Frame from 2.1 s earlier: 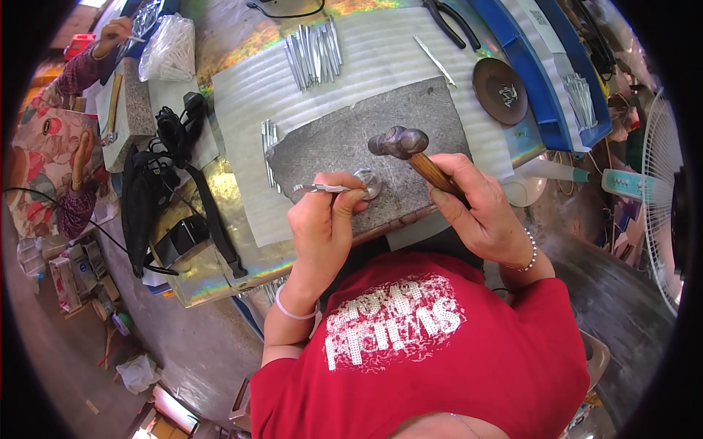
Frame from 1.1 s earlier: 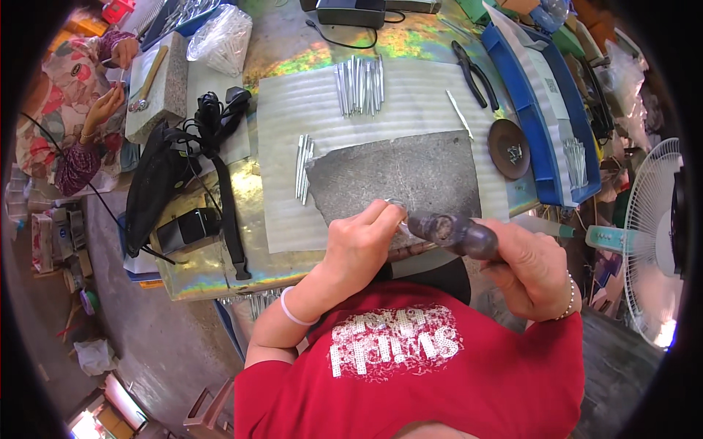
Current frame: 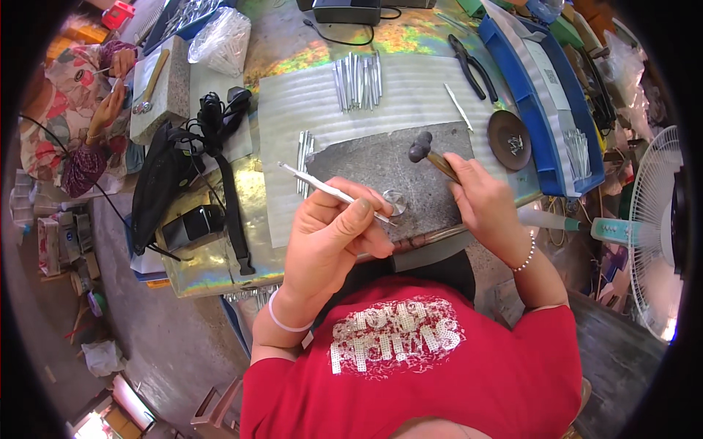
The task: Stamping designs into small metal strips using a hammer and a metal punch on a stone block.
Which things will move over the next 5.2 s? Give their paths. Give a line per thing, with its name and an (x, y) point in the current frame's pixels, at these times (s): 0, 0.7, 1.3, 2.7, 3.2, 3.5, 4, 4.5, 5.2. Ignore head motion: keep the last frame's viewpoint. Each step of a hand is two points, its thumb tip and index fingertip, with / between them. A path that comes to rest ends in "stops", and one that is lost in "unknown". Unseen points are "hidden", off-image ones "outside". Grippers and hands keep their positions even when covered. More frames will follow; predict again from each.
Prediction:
ball-peen hammer with wooden handle: (435, 159) (412, 153) (412, 153) (412, 153) (412, 153) (412, 153) (412, 153) (432, 165) (443, 179)
slim silver metal strip: (335, 193) (339, 212) (403, 198) (397, 241) (395, 243) (398, 241) (351, 207) (348, 198) (352, 202)
slim silver metal strip: (458, 106) (451, 100) (451, 216) (404, 227) (405, 230) (408, 228) (465, 95) (451, 97) (451, 97)
left hand: (359, 204)/(369, 202) (363, 216)/(366, 202) (395, 222)/(402, 200) (404, 223)/(396, 223) (408, 227)/(399, 224) (410, 223)/(404, 219) (364, 216)/(354, 204) (377, 207)/(376, 200) (375, 206)/(375, 202)
right hand: (456, 188)/(451, 159) (454, 104)/(458, 101) (456, 198)/(448, 202) (396, 183)/(406, 194) (406, 184)/(411, 197) (408, 180)/(414, 193) (449, 69)/(455, 75) (453, 197)/(449, 162) (459, 208)/(453, 183)

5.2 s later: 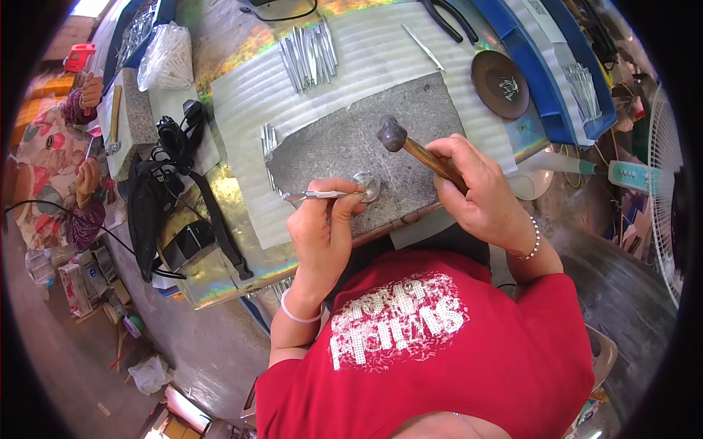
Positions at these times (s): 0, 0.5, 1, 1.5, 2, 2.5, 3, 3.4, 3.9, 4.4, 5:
ball-peen hammer with wooden handle: (417, 153) (400, 169) (401, 216) (439, 237) (419, 143) stops
slim silver metal strip: (323, 194) (360, 217) (377, 204) (377, 200) (292, 208) (324, 212) (360, 232) (362, 269) (359, 263) (360, 262) (361, 267)
left hand: (349, 193)/(349, 189) (359, 205)/(363, 189) (369, 206)/(374, 196) (370, 205)/(369, 199) (339, 214)/(346, 207) (325, 208)/(333, 201) (319, 234)/(322, 213) (367, 271)/(362, 257) (361, 263)/(365, 251) (360, 262)/(364, 250) (370, 259)/(356, 258)
right hand: (447, 180)/(435, 152) (412, 205)/(403, 172) (452, 251)/(425, 202) (476, 262)/(444, 219) (452, 176)/(433, 132) (370, 236)/(359, 202) (383, 201)/(380, 193) (350, 246)/(347, 239) (345, 238)/(346, 233) (345, 234)/(342, 228) (351, 236)/(342, 231)

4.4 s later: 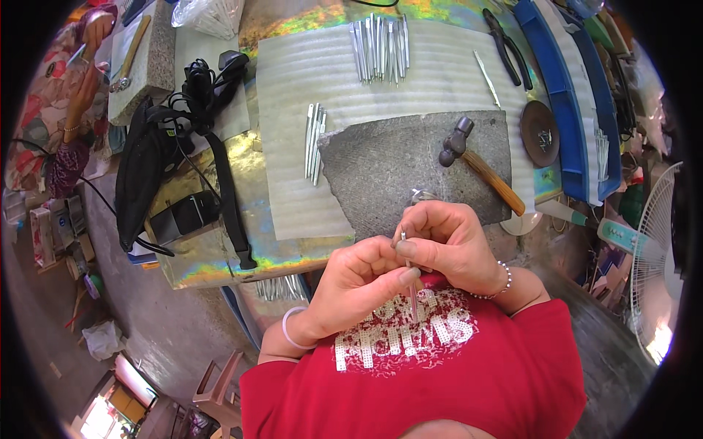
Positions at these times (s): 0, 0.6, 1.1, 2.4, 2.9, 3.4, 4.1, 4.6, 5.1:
ball-peen hammer with wooden handle: (478, 166) (478, 166) (478, 166) (478, 166) (478, 166) (478, 166) (478, 166) (469, 163) (561, 135)
slim silver metal strip: (411, 277) (411, 282) (421, 282) (419, 242) (437, 35) (406, 45) hidden hidden hidden
slim silver metal strip: hidden hidden hidden hidden hidden hidden (311, 134) (307, 125) (293, 172)
left hand: (408, 277)/(412, 264) (418, 274)/(403, 271) (427, 276)/(411, 271) (412, 214)/(416, 217) (350, 203)/(356, 188) (293, 193)/(291, 176) (304, 154)/(300, 138) (299, 148)/(292, 145) (308, 197)/(299, 179)
right hand: (406, 247)/(399, 239) (412, 251)/(402, 243) (422, 250)/(413, 240) (437, 263)/(433, 256) (431, 25)/(434, 29) (404, 36)/(410, 29) (463, 74)/(456, 65) (487, 190)/(489, 162) (553, 145)/(552, 142)

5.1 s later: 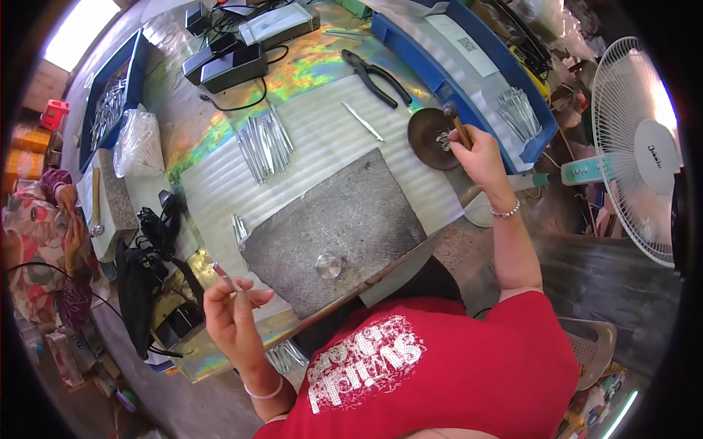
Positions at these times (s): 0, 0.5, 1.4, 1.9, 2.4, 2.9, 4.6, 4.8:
ball-peen hammer with wooden handle: (459, 126) (437, 122) (428, 120) (449, 123) (350, 249) (339, 257) (359, 226) (357, 227)
slim silver metal strip: (225, 278) (275, 286) (255, 293) (256, 298) (286, 278) (284, 290) (281, 284) (285, 283)
left hand: (240, 291)/(231, 280) (289, 284)/(284, 274) (277, 285)/(267, 277) (285, 288)/(282, 278) (301, 285)/(308, 272) (300, 299)/(306, 285) (311, 276)/(312, 271) (313, 274)/(314, 270)
right hand: (455, 141)/(455, 138) (445, 136)/(450, 131) (439, 137)/(442, 131) (442, 142)/(446, 139) (352, 292)/(343, 278) (339, 302)/(329, 289) (363, 249)/(352, 222) (368, 250)/(356, 223)

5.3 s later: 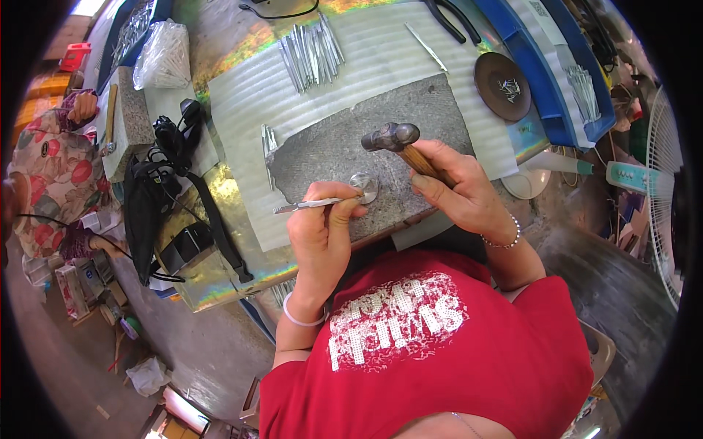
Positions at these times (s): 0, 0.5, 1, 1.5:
ball-peen hammer with wooden handle: (411, 156) (412, 158) (371, 268) (376, 252)
slim silver metal strip: (314, 204) (361, 227) hidden hidden
left hand: (350, 198)/(352, 194) (359, 206)/(366, 196) (393, 228)/(382, 205) (386, 211)/(382, 199)
right hand: (419, 183)/(407, 150) (419, 192)/(404, 156) (377, 277)/(359, 255) (382, 249)/(376, 235)

